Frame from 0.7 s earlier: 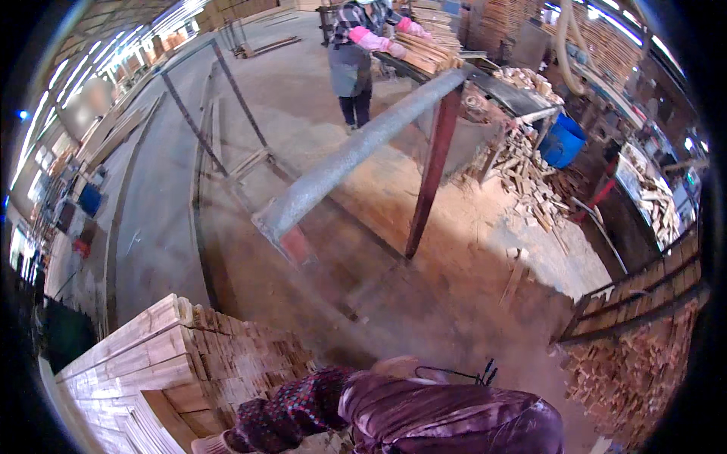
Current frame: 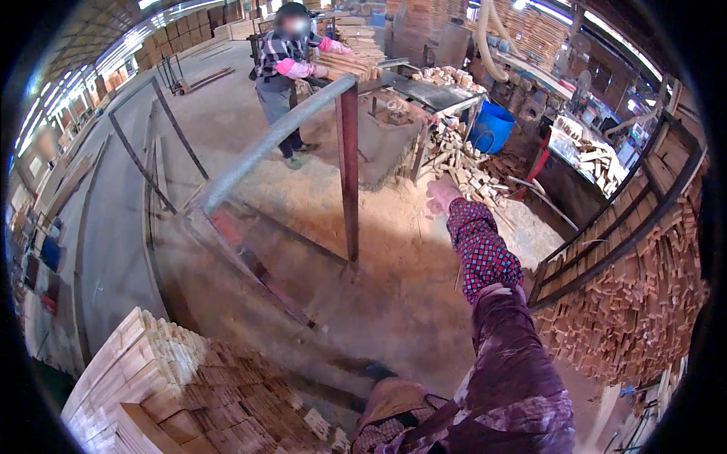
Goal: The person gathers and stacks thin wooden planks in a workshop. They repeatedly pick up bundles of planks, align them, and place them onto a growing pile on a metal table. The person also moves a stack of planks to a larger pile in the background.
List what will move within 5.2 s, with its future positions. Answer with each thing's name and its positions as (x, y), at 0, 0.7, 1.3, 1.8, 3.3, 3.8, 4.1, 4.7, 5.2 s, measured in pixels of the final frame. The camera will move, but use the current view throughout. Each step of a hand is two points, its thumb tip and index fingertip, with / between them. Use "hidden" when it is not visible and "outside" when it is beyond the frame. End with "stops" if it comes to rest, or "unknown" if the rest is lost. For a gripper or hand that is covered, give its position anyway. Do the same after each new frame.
bundle of short wooden planks: hidden hidden (295, 366) (328, 341) hidden hidden hidden hidden hidden
left hand: (226, 362)/(208, 339) (263, 328)/(247, 320) (337, 394)/(294, 387) (372, 388)/(321, 371) (690, 318)/(695, 290) unknown
right hand: (422, 187)/(426, 187) (410, 226)/(410, 229) (385, 350)/(358, 340) (379, 425)/(360, 375) (672, 324)/(687, 316) unknown

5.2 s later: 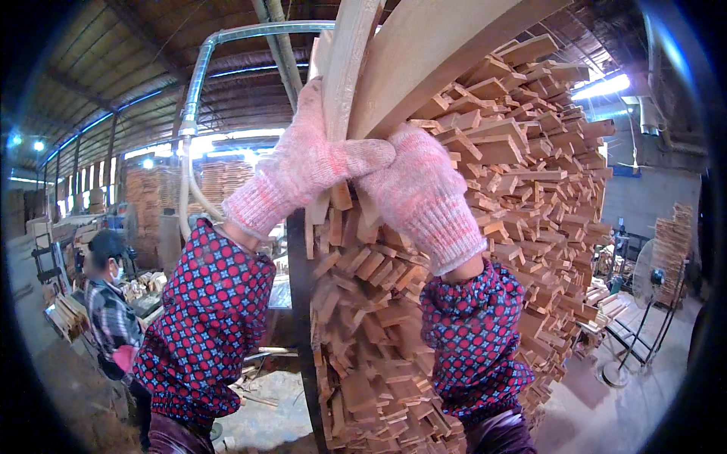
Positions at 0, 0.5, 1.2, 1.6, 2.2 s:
bundle of short wooden planks: (381, 74) (332, 123) (419, 99) (515, 105) (425, 27)
left hand: (395, 143)/(346, 84) (318, 83)/(335, 80) (459, 131)/(455, 131) (404, 202)/(372, 130) (268, 177)/(247, 154)
right hand: (357, 159)/(383, 156) (366, 192)/(395, 136) (443, 178)/(479, 121) (544, 167)/(568, 113) (437, 4)/outside

